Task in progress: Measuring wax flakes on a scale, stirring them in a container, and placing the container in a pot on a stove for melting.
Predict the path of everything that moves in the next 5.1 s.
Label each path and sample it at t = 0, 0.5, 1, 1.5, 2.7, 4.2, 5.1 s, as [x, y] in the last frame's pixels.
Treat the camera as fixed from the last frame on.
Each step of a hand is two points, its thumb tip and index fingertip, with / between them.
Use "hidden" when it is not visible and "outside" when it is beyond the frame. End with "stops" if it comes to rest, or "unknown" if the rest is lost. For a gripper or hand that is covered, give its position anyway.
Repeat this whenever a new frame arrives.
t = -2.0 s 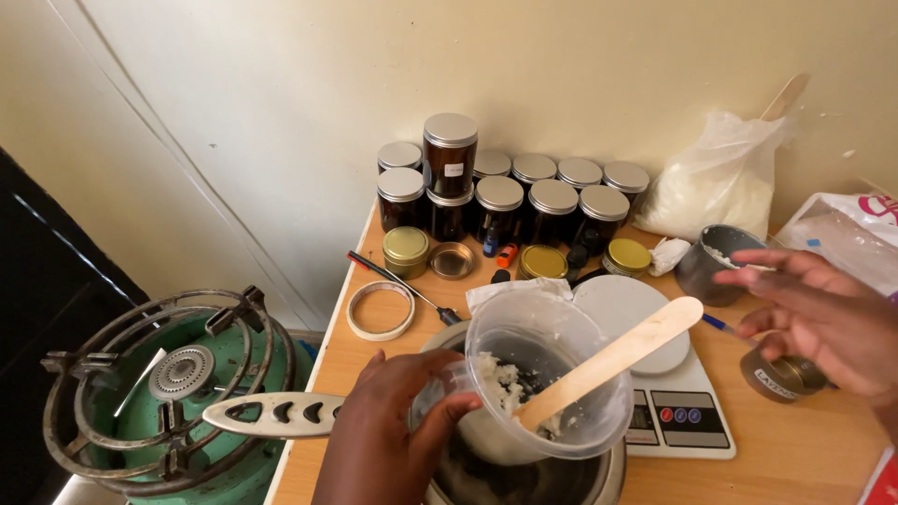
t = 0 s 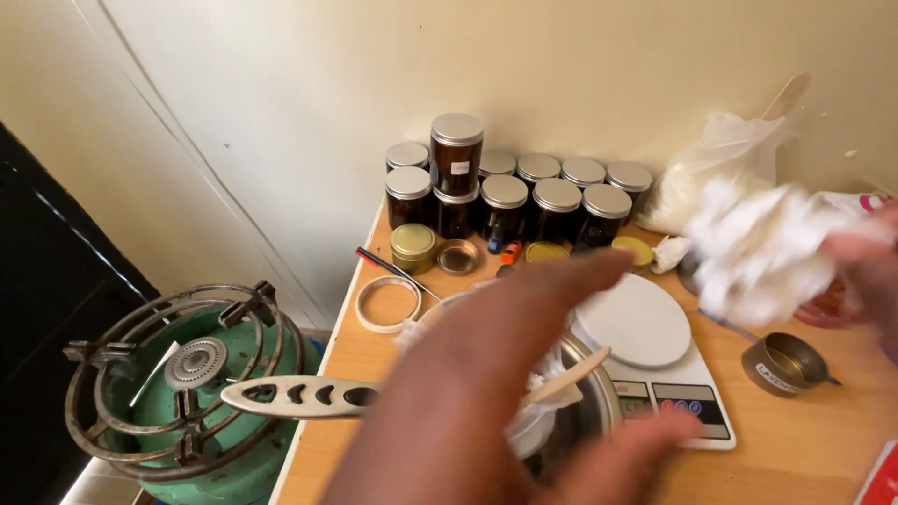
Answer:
clear plastic jug of wax flakes: [530, 400] [530, 400] [530, 400] [530, 400] [530, 400] [495, 364] [489, 362]
crumpled white tissue: [765, 250] [757, 418] [688, 353] [601, 339] [702, 203] hidden [748, 317]
left hand: [683, 418]/[626, 248] [746, 448]/[724, 318] [651, 398]/[675, 293] [583, 344]/[571, 223] [456, 225]/[455, 252] [414, 333]/[434, 311] [399, 337]/[433, 310]
right hand: [808, 279]/[828, 268] [701, 425]/[709, 341] [670, 333]/[658, 320] [624, 382]/[616, 286] [702, 200]/[683, 222] unknown

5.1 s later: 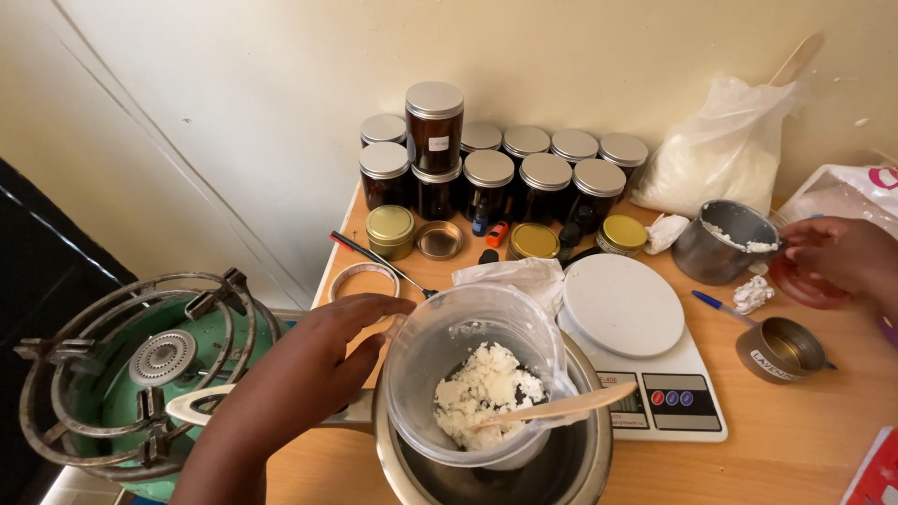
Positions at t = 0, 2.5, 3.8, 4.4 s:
crumpled white tissue: hidden [763, 243] [760, 246] [669, 247]
right hand: [790, 249]/[783, 232] [808, 235]/[822, 243] [797, 253]/[798, 267] [686, 250]/[663, 234]

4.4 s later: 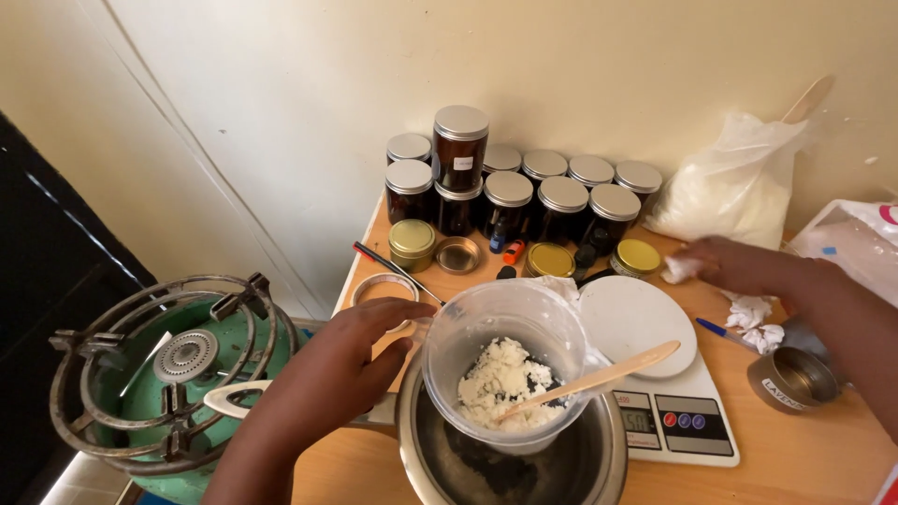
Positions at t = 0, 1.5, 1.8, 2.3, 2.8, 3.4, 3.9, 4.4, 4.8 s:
clear plastic jug of wax flakes: [508, 365] [509, 369] [507, 369] [511, 364] [514, 369] [526, 385] [522, 387] [536, 420] [534, 427]
wooden stirring stick: [589, 382] [589, 382] [589, 382] [589, 382] [589, 382] [552, 349] [576, 355] [594, 361] [564, 396]
gray metal mug with wax residue: [810, 338] [825, 312] [786, 273] [749, 272] [759, 275] stops
crumpled white tissue: [681, 268] [690, 292] stops
left hand: [406, 343]/[438, 312] [406, 346]/[437, 314] [405, 343]/[437, 313] [409, 343]/[439, 312] [432, 350]/[444, 308] [437, 353]/[449, 310] [441, 365]/[446, 337] [450, 394]/[465, 356] [448, 393]/[466, 363]
right hand: [696, 272]/[674, 256] [826, 327]/[832, 257] [779, 293]/[793, 208] [742, 289]/[768, 205] [721, 318]/[660, 294] [561, 354]/[548, 311] [568, 353]/[557, 340] [599, 362]/[586, 345] [581, 420]/[541, 398]

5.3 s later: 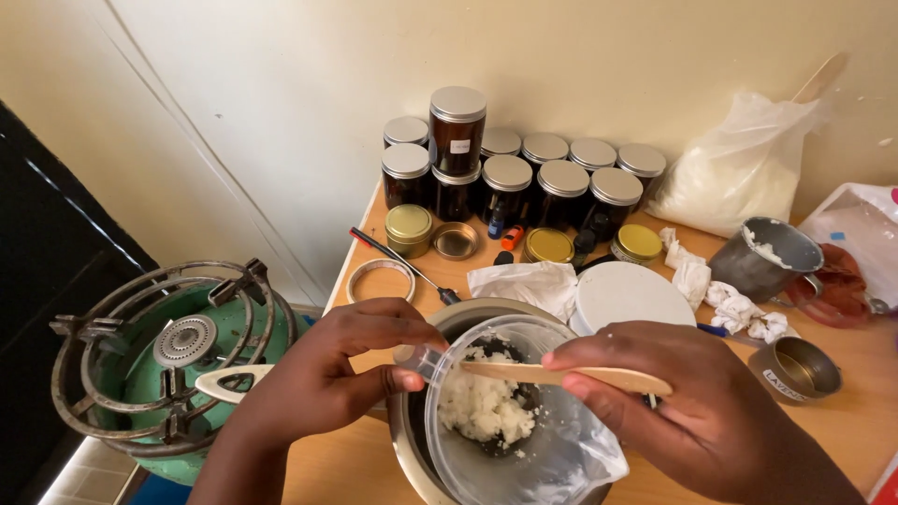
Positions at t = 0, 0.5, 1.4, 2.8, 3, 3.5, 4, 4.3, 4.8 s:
clear plastic jug of wax flakes: [516, 412] [503, 407] [502, 402] [510, 409] [509, 406] [507, 410] stops
wooden stirring stick: [565, 375] [528, 405] [525, 395] [569, 448] [549, 422] [515, 405] [598, 394] [537, 387] [579, 364]
left hand: [428, 375]/[451, 350] [427, 367]/[454, 346] [423, 353]/[452, 340] [421, 350]/[454, 340] [416, 353]/[454, 338] [422, 345]/[452, 333] [420, 346]/[449, 335] [425, 357]/[455, 339] [419, 294]/[445, 351]
right hand: [575, 391]/[545, 369] [520, 412]/[506, 394] [527, 405]/[511, 385] [568, 460]/[542, 446] [585, 457]/[537, 430] [520, 428]/[496, 403] [596, 401]/[574, 383] [528, 401]/[508, 372] [588, 366]/[565, 346]

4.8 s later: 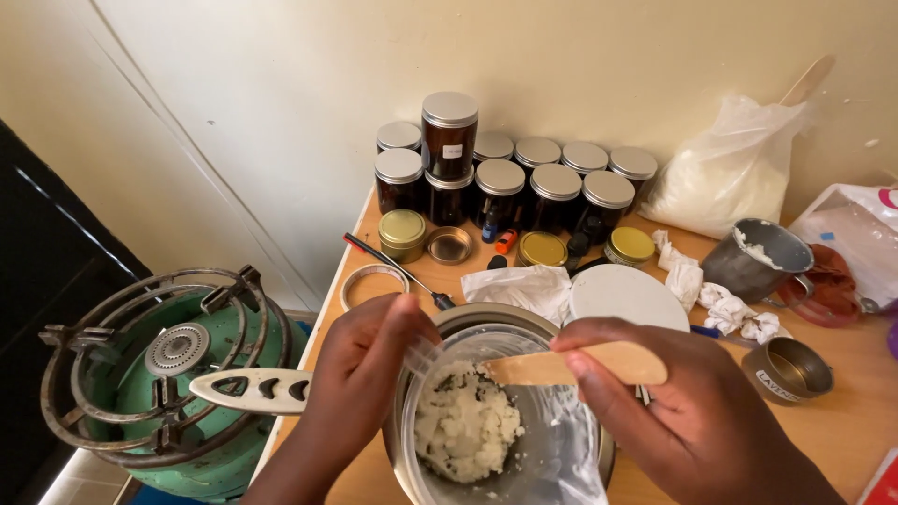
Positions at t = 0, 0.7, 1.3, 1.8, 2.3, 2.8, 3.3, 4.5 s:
clear plastic jug of wax flakes: [498, 418] [495, 410] [497, 405] [493, 400] [493, 403] [492, 398] [488, 419] [492, 405]
wooden stirring stick: [572, 366] [500, 376] [547, 409] [548, 383] [513, 372] [550, 354] [548, 391] [555, 359]
left hand: [413, 298]/[440, 355] [446, 331]/[414, 373] [445, 327]/[409, 370] [440, 315]/[409, 364] [437, 317]/[410, 363] [427, 316]/[395, 363] [445, 302]/[399, 350] [419, 316]/[383, 369]
right hand: [581, 369]/[559, 348] [508, 378]/[491, 364] [537, 418]/[519, 403] [535, 380]/[529, 389] [524, 366]/[505, 368] [577, 316]/[554, 314] [576, 324]/[565, 330] [642, 274]/[596, 299]

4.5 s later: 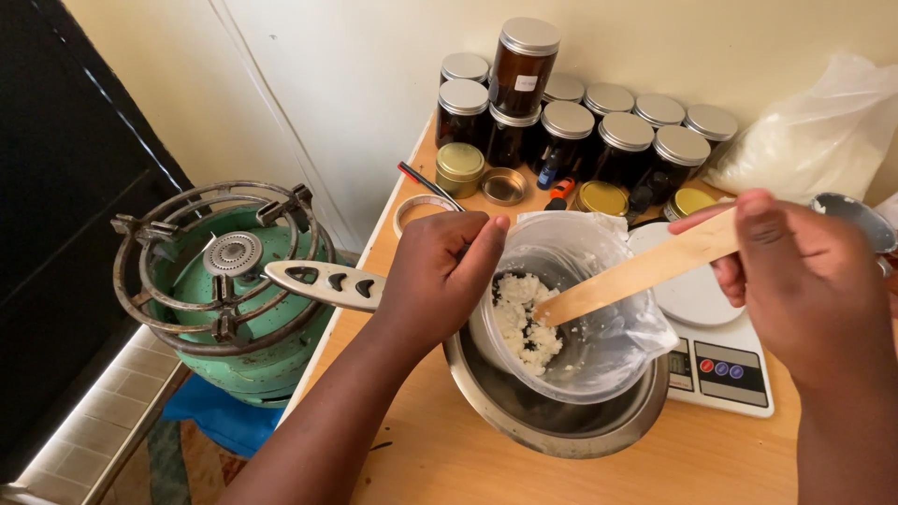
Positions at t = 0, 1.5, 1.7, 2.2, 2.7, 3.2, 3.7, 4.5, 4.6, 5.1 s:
wooden stirring stick: [650, 267] [646, 289] [646, 289] [646, 289] [646, 289] [646, 289] [627, 269] [619, 221] [632, 232] [636, 242]
crumpled white tissue: [753, 241] [753, 241] [753, 241] [781, 204] [798, 198] [812, 206] [748, 233] [722, 196] [719, 208] [701, 201]
left hand: [502, 220]/[459, 268] [506, 215]/[472, 269] [508, 215]/[462, 264] [504, 215]/[450, 259] [506, 216]/[449, 264] [539, 203]/[512, 233] [695, 212]/[661, 222] [682, 146]/[659, 180] [695, 162]/[675, 192] [692, 148]/[681, 166]

